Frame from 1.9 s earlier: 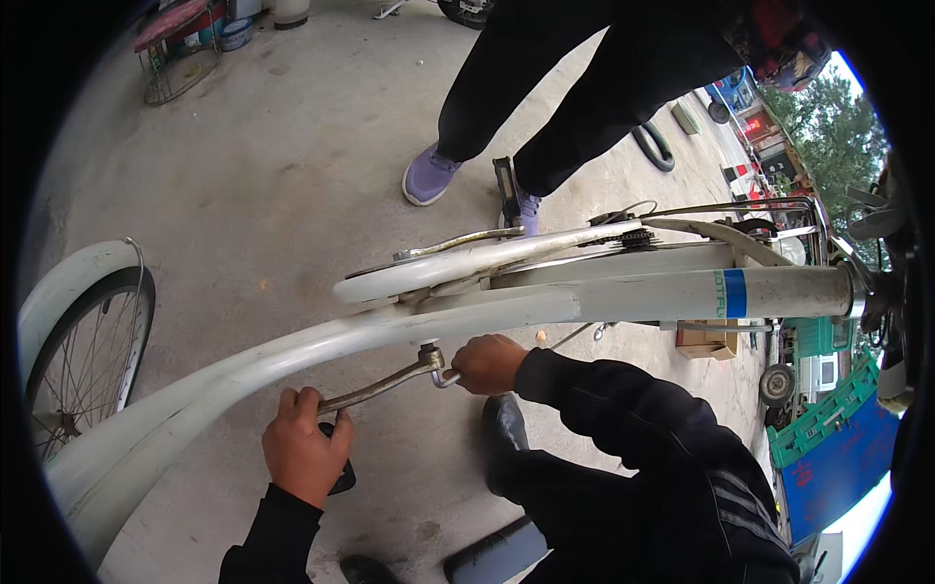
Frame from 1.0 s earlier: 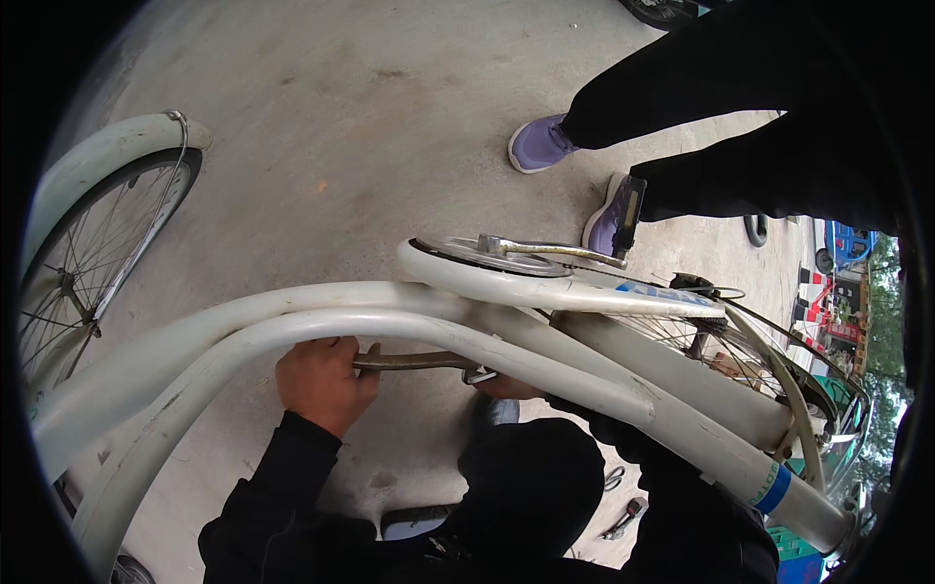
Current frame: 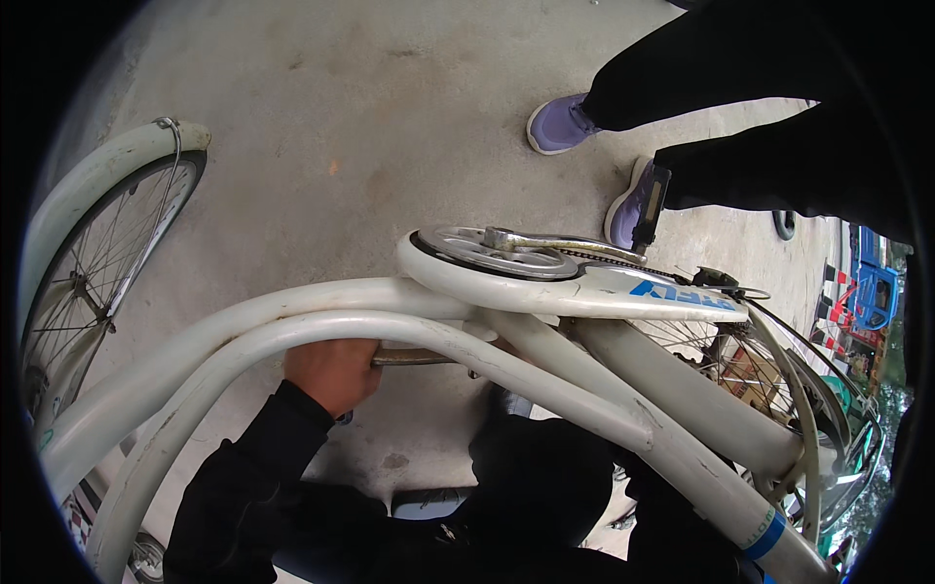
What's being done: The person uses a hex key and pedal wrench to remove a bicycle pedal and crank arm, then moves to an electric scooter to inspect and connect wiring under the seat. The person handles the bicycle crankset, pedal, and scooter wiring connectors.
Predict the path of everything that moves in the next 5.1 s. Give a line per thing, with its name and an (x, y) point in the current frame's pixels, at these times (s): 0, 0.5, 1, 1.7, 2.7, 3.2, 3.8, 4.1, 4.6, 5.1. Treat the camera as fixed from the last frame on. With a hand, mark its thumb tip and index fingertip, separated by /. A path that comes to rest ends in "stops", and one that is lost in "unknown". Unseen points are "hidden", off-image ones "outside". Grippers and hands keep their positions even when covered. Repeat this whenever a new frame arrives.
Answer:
large silver hex key: (482, 366) (477, 365) (475, 352) (475, 332) (467, 342) (459, 339) (529, 368) (519, 392) (544, 414) (552, 432)
black bicycle pedal with crank arm: (342, 409) (342, 407) (342, 400) (340, 388) (338, 388) (340, 386) (323, 375) (336, 443) (499, 501) (512, 501)
left hand: (372, 357)/(376, 339) (370, 360)/(366, 344) (371, 350)/(358, 344) (369, 342)/(357, 333) (372, 335)/(355, 330) (374, 339)/(357, 331) (340, 367)/(317, 334) (326, 429)/(334, 397) (506, 498)/(489, 474) (518, 497)/(503, 474)
right hand: (477, 372)/(487, 363) (474, 378)/(484, 372) (455, 350)/(466, 351) (464, 334)/(468, 336) (443, 352)/(474, 353) (439, 353)/(472, 353) (514, 372)/(534, 384) (506, 396)/(519, 408) (530, 411)/(532, 429) (540, 425)/(537, 442)

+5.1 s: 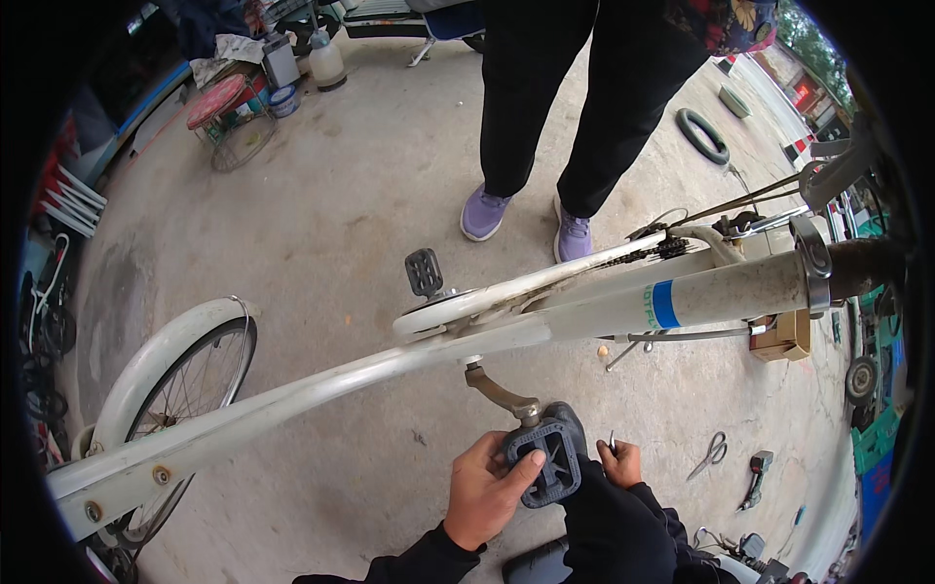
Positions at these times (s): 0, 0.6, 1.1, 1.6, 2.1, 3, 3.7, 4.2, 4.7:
large silver hex key: (614, 444) (629, 457) (623, 455) (614, 447) (611, 449) (612, 452) (613, 456) (611, 461) (616, 494)
black bicycle pedal with crank arm: (542, 463) (601, 393) (426, 419) (428, 416) (428, 417) (427, 418) (385, 448) (437, 479) (598, 387)
left hand: (539, 451)/(529, 448) (605, 393)/(593, 397) (426, 425)/(416, 429) (435, 415)/(422, 411) unknown
right hand: (599, 443)/(606, 460) (616, 456)/(620, 476) (609, 452)/(614, 474) (601, 445)/(608, 465) (598, 449)/(605, 467) (599, 450)/(606, 469) (601, 455)/(606, 474) (600, 455)/(601, 474) (606, 485)/(603, 504)

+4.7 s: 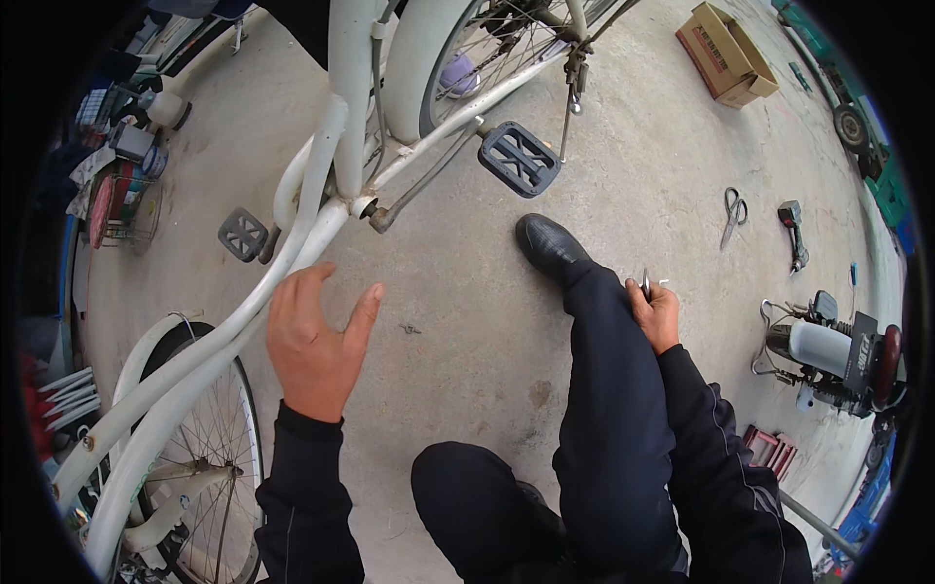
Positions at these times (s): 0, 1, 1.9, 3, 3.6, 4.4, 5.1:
large silver hex key: (646, 288) (656, 529) (653, 461) (670, 286) (669, 313) (660, 387) (770, 373)
hex key set in blue holder: hidden (664, 306) (664, 306) (664, 306) (668, 304) (648, 408) (669, 429)
left hand: (375, 293)/(330, 273) (251, 271)/(238, 270) (241, 287)/(231, 281) (550, 497)/(538, 470) (559, 443)/(540, 420) (626, 392)/(632, 356) (673, 407)/(656, 381)
right hand: (628, 282)/(639, 306) (648, 525)/(647, 541) (627, 496)/(640, 481) (656, 290)/(668, 295) (656, 319)/(667, 305) (648, 444)/(649, 371) (802, 358)/(773, 344)

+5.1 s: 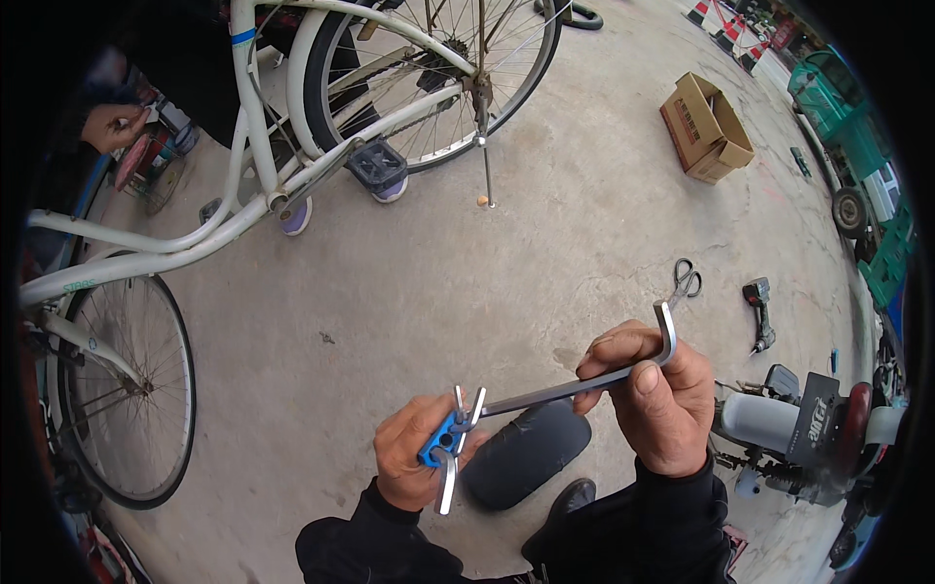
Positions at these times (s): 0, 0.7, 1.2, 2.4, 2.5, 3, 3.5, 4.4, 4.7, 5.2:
large silver hex key: (584, 385) (513, 418) (504, 374) (493, 389) (490, 385) (453, 394) (445, 397) hidden hidden hidden
hex key set in blue holder: (443, 439) (432, 427) (435, 405) (432, 409) (428, 406) (428, 405) (412, 400) (414, 422) (419, 424) (415, 439)
left hand: (486, 435)/(457, 392) (463, 425)/(445, 385) (450, 420)/(443, 374) (438, 414)/(429, 371) (435, 414)/(419, 367) (432, 410)/(416, 378) (417, 408)/(397, 375) (431, 416)/(411, 393) (429, 415)/(413, 395) (435, 433)/(423, 413)
right hand: (642, 365)/(596, 348) (554, 428)/(531, 395) (541, 365)/(542, 335) (501, 383)/(513, 351) (503, 375)/(513, 350) (459, 414)/(451, 384) (445, 409)/(452, 386) (442, 398)/(441, 369) (447, 404)/(439, 382) (455, 445)/(426, 432)

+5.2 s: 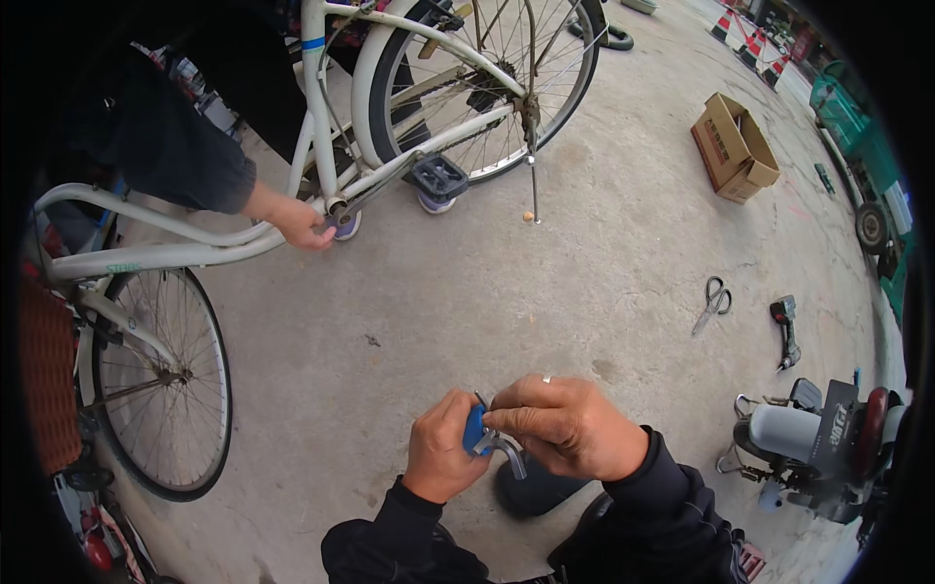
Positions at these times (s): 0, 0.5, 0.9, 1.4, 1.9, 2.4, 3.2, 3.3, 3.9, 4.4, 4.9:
hex key set in blue holder: (476, 429) (454, 406) (456, 408) (470, 413) (503, 518) (557, 543) (559, 519) (562, 513) (573, 500) stops
left hand: (487, 430)/(479, 409) (472, 400)/(442, 389) (461, 401)/(440, 396) (487, 415)/(471, 413) (523, 518)/(507, 489) (534, 581)/(517, 534) outside outside outside (598, 501)/(607, 473) (522, 525)/(498, 507)
right hand: (514, 436)/(490, 421) (472, 427)/(482, 396) (470, 429)/(489, 416) (478, 428)/(496, 422) (507, 536)/(523, 520) (566, 560)/(574, 550) (569, 523)/(567, 510) (573, 518)/(567, 507) (534, 583)/(536, 572) outside (571, 538)/(542, 548)

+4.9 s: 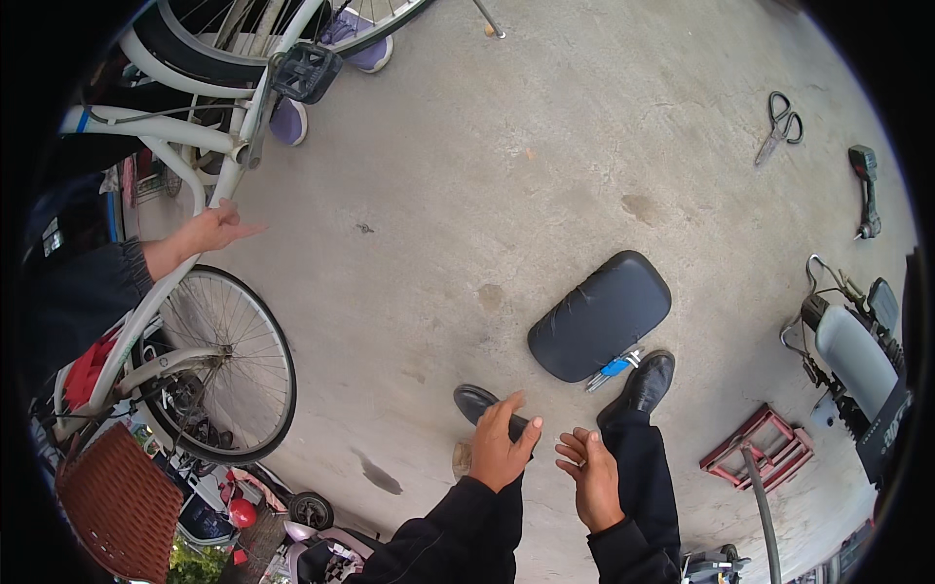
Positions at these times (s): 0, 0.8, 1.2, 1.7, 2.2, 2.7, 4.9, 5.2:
left hand: (540, 421)/(520, 394) (569, 482)/(556, 448) (578, 429)/(602, 412) outside/(414, 581) outside/(379, 582) (286, 525)/(272, 493) unknown
right hand: (595, 432)/(574, 431) (651, 417)/(601, 396) (605, 469)/(589, 423) (620, 522)/(623, 513) (710, 571)/(714, 554) outside outside outside

